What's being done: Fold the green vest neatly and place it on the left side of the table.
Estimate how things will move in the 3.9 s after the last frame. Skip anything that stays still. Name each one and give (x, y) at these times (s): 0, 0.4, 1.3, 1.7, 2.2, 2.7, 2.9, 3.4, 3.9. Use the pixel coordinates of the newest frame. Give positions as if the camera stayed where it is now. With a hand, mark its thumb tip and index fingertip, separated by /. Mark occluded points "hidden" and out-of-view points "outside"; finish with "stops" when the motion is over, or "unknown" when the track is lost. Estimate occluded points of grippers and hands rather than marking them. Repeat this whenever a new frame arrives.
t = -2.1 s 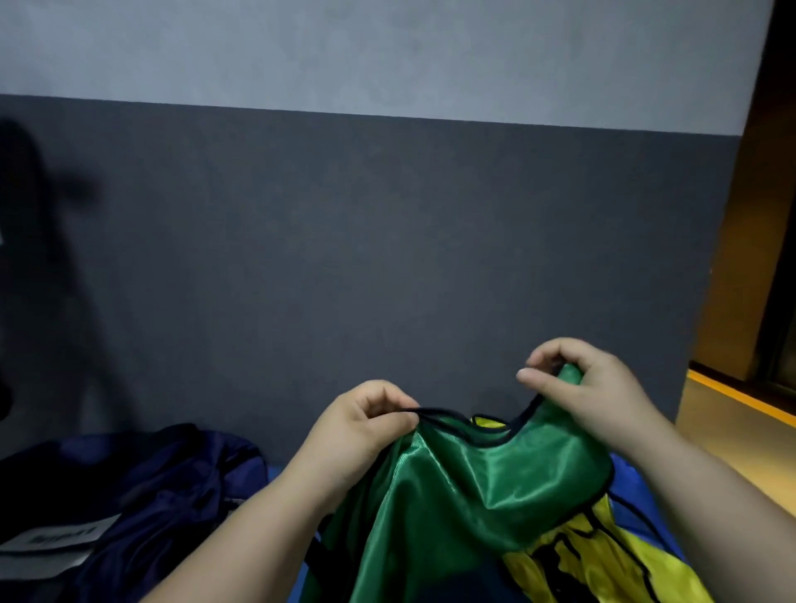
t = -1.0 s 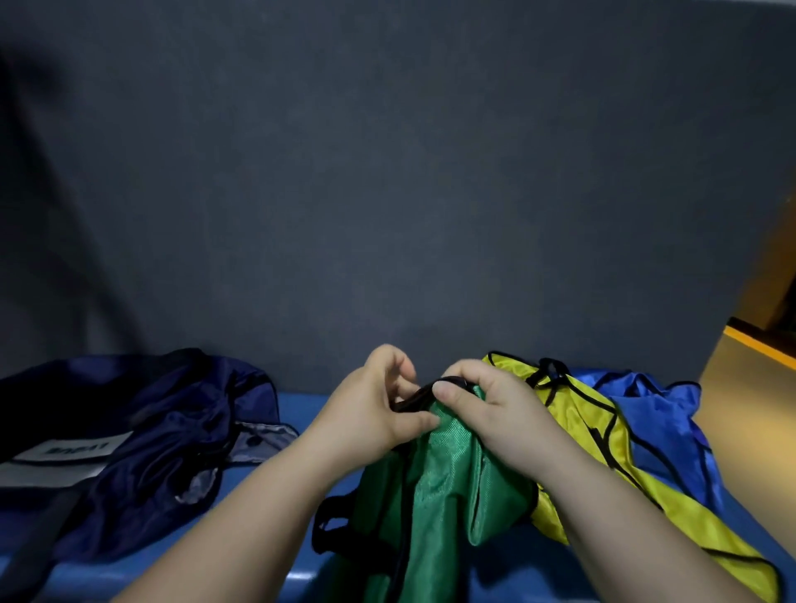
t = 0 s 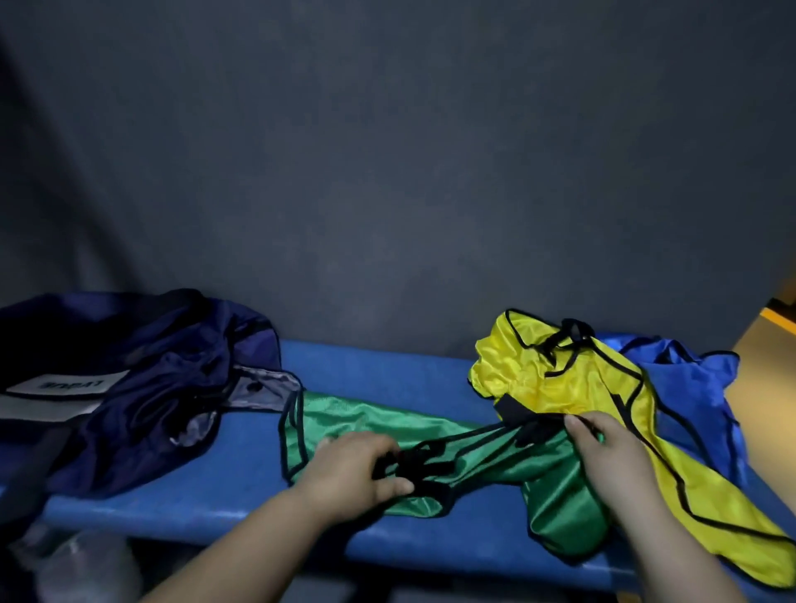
green satin vest with black trim: (454, 458) (460, 468) (444, 453) (439, 459) (445, 454) (441, 459) (440, 463) (438, 464) (437, 456)
left hand: (416, 484)/(399, 446) (377, 458)/(374, 466) (370, 407)/(368, 383) (372, 447)/(373, 419) (362, 389)/(327, 416) (348, 428)/(359, 418) (339, 433)/(361, 431) (355, 439)/(348, 439) (352, 393)/(325, 415)

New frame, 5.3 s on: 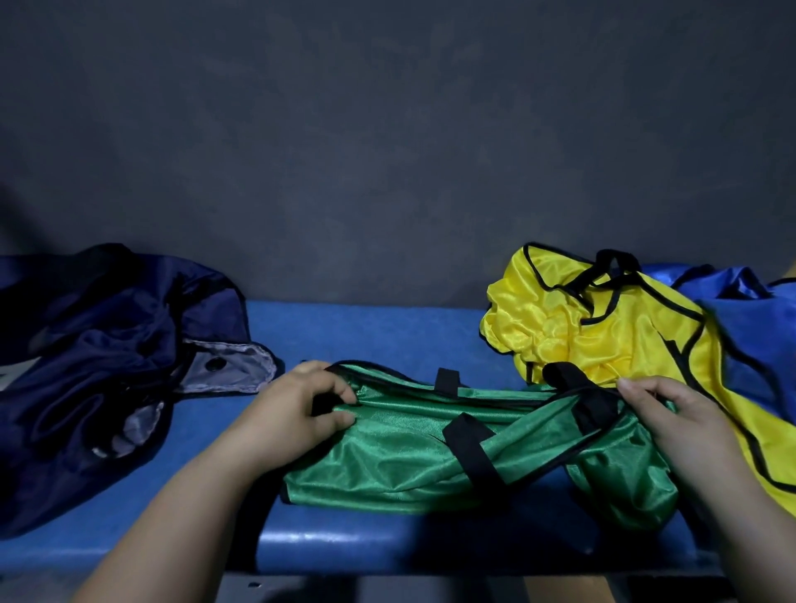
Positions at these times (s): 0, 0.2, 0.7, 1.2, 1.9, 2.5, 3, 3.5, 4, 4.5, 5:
left hand: (352, 420)/(357, 404) (366, 441)/(369, 419) (359, 455)/(329, 433) (322, 381)/(293, 392) (312, 427)/(351, 451) (351, 442)/(337, 462) (353, 473)/(357, 477) (354, 452)/(344, 471) (336, 452)/(352, 466) (350, 475)/(347, 470) (358, 454)/(322, 435)

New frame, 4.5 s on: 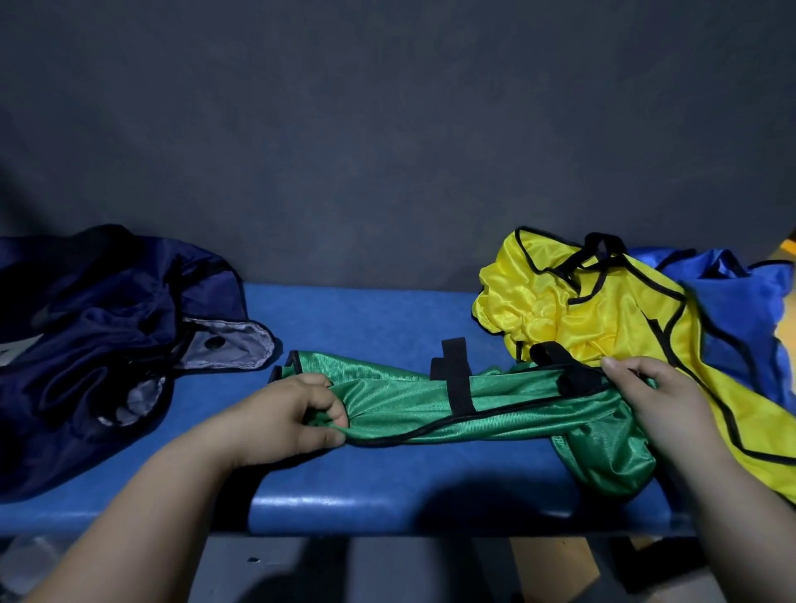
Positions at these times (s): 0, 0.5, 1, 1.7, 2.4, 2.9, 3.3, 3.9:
green satin vest with black trim: (448, 404) (460, 409) (452, 397) (395, 420) (425, 433) (437, 424) (442, 415) (453, 423)
left hand: (345, 444)/(343, 438) (353, 419)/(318, 407) (254, 309)/(257, 306) (185, 299)/(195, 286) (438, 378)/(438, 369) (523, 440)/(506, 367) (575, 427)/(567, 365) (583, 453)/(574, 371)
right hand: (603, 359)/(601, 374) (606, 356)/(600, 373) (611, 398)/(624, 389) (520, 361)/(535, 349) (629, 385)/(643, 344) (683, 338)/(707, 322) (689, 373)/(716, 376) (689, 358)/(722, 380)

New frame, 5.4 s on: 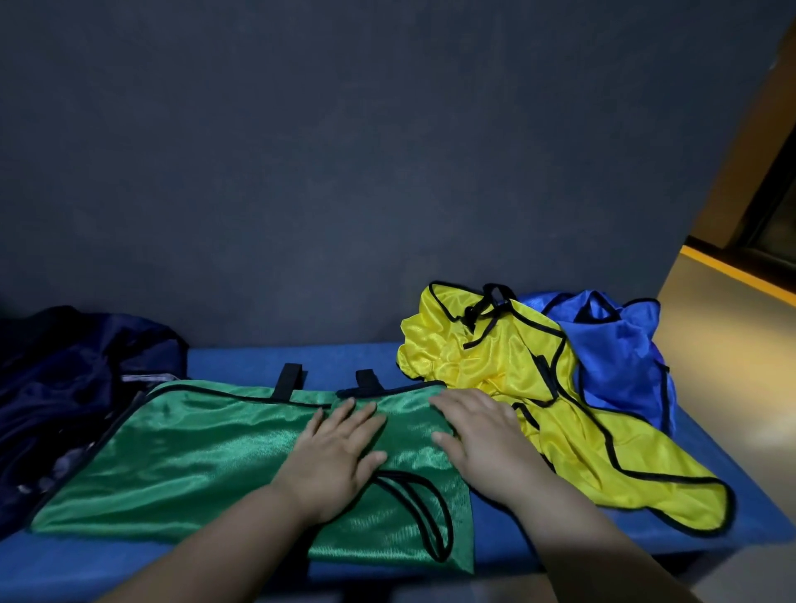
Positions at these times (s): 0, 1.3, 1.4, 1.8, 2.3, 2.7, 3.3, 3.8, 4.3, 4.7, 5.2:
green satin vest with black trim: (267, 470) (299, 440) (299, 443) (273, 455) (273, 455) (273, 457) (316, 469) (303, 470) (272, 474) (269, 483) (264, 485)
left hand: (387, 450)/(385, 400) (424, 362)/(412, 339) (418, 378)/(412, 356) (394, 428)/(388, 381) (372, 427)/(363, 394) (373, 450)/(362, 401) (416, 475)/(400, 419) (303, 365)/(322, 388) (245, 419)/(242, 413) (300, 430)/(291, 382) (303, 460)/(285, 403)
right hand: (432, 424)/(427, 386) (448, 425)/(476, 416) (438, 418)/(453, 387) (423, 486)/(445, 465) (444, 419)/(466, 413) (435, 405)/(445, 399) (468, 410)/(454, 406) (359, 377)/(347, 366) (317, 406)/(305, 403) (310, 436)/(310, 391) (317, 429)/(325, 384)

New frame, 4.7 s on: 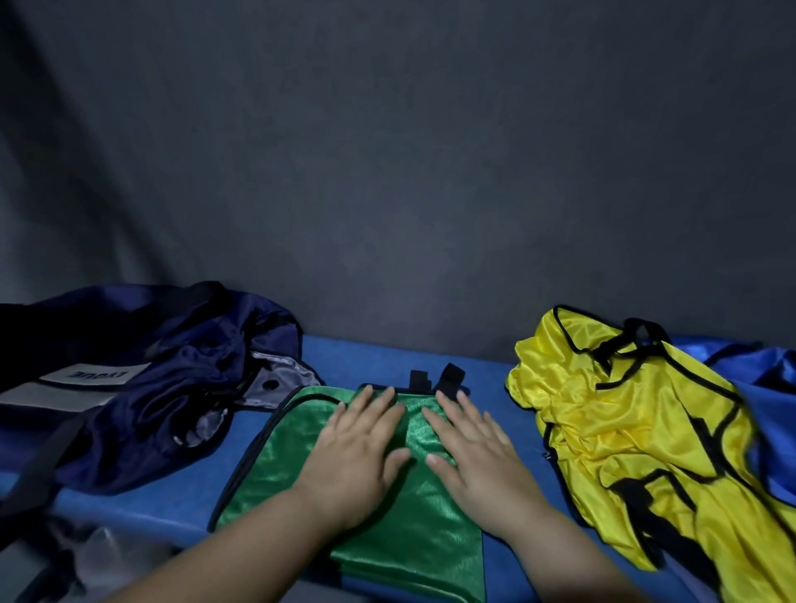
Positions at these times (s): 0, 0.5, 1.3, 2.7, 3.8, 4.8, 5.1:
green satin vest with black trim: (379, 491) (373, 491) (380, 480) (434, 455) (430, 457) (427, 450) (427, 446)
left hand: (418, 447)/(405, 390) (414, 477)/(394, 409) (423, 489)/(415, 418) (408, 524)/(405, 433) (393, 521)/(398, 438) (335, 468)/(365, 452) (346, 459)/(369, 454)
right hand: (423, 453)/(422, 403) (430, 447)/(434, 397) (460, 434)/(452, 429) (496, 554)/(485, 453) (502, 535)/(534, 532) (518, 532)/(503, 484) (523, 512)/(511, 493)

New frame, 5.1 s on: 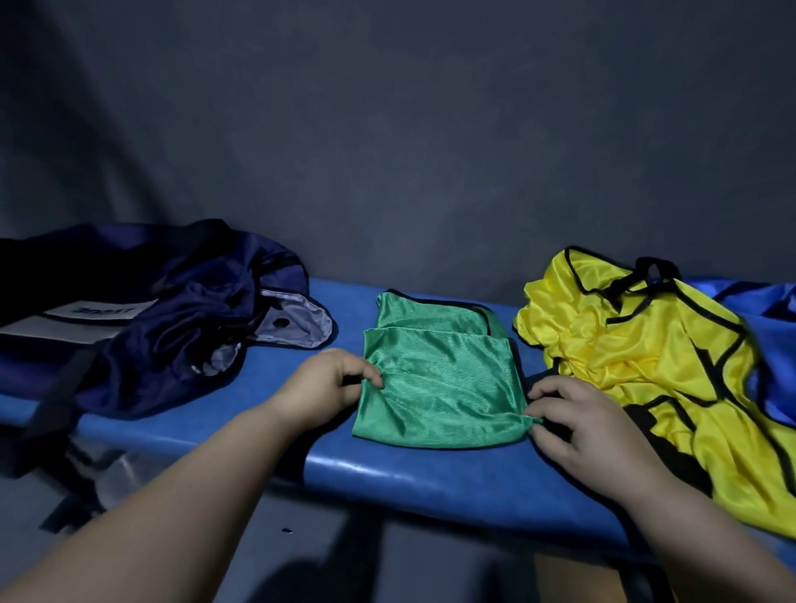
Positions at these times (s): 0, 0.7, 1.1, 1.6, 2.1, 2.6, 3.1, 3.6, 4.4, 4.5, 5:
left hand: (361, 390)/(384, 385) (380, 370)/(384, 370) (375, 329)/(370, 349) (394, 361)/(385, 319) (376, 347)/(369, 323) (373, 351)/(363, 330) (400, 371)/(401, 349) (412, 396)/(405, 347) (413, 398)/(406, 347) (416, 393)/(406, 342) (438, 358)/(423, 324)
right hand: (531, 434)/(521, 417) (552, 391)/(540, 395) (539, 317)/(542, 339) (522, 366)/(555, 391) (509, 403)/(520, 378) (501, 429)/(537, 429) (509, 435)/(533, 434) (514, 421)/(551, 445) (524, 391)/(550, 414) (524, 381)/(540, 382) (460, 365)/(469, 326)

